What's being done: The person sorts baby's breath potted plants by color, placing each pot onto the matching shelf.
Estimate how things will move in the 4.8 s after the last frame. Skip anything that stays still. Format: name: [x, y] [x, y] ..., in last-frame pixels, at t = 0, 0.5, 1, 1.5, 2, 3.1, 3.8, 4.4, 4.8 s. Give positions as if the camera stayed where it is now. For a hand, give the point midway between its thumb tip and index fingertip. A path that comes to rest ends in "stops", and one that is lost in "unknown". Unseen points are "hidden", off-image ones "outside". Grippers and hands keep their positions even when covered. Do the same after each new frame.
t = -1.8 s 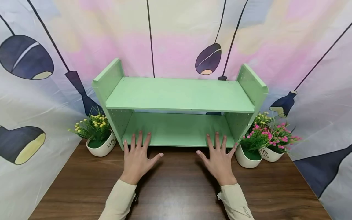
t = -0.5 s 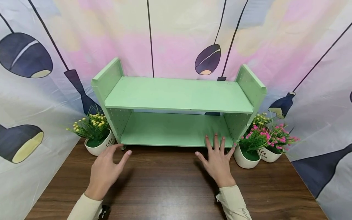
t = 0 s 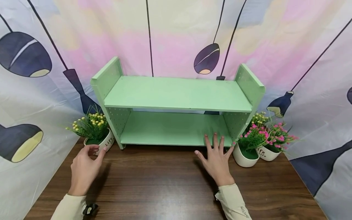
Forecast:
yellow baby's breath in white pot: [97, 134] [97, 135] [96, 136] [96, 137] [96, 137] [96, 136] [93, 148] [95, 148] [95, 156]
left hand: [96, 147] [92, 146] [93, 148] [93, 148] [93, 149] [93, 149] [90, 162] [92, 160] [88, 170]

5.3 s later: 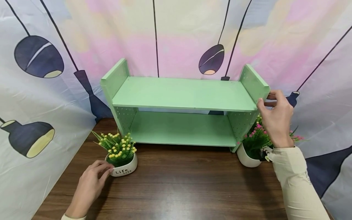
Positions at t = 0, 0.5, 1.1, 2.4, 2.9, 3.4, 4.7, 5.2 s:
yellow baby's breath in white pot: [121, 156] [134, 155] hidden [149, 155] [151, 155] [151, 155] [160, 133] [161, 127]
left hand: [108, 170] [119, 168] unknown

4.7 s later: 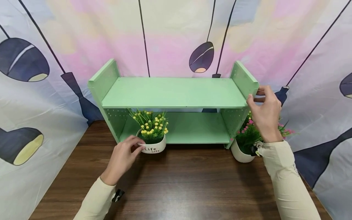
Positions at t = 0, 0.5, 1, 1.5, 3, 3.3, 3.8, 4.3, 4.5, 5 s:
yellow baby's breath in white pot: [152, 133] [154, 127] stops
left hand: [140, 147] [143, 138] [143, 134] [145, 133] [93, 95] [87, 80] [90, 80] stops

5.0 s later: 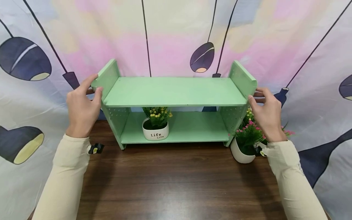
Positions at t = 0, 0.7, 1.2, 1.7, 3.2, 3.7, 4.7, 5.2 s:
pink baby's breath in white pot: [245, 144] [245, 144] [245, 144] [245, 143] [235, 150] [233, 150] [223, 155] [219, 153]
right hand: [248, 91] [258, 138] [246, 157] [250, 157] [245, 161] [239, 158] [225, 165] [222, 163]

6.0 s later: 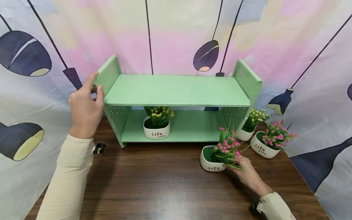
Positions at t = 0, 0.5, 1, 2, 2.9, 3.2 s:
pink baby's breath in white pot: [219, 154] [217, 151] [214, 140] [190, 94] [161, 74] [157, 72]
right hand: [219, 162] [218, 160] [216, 152] [188, 110] [161, 86] [157, 83]

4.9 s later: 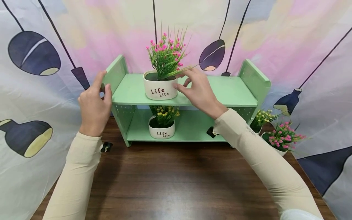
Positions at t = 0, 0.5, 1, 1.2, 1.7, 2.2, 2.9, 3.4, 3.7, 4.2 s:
pink baby's breath in white pot: [281, 139] [281, 139] [281, 139] [281, 139] [281, 139] [281, 139] [284, 142] [283, 143] [282, 146] [281, 150]
right hand: [170, 81] [211, 92] [260, 104] [274, 111] [299, 133] [297, 146] [278, 154] [274, 151] [274, 154] [273, 156]

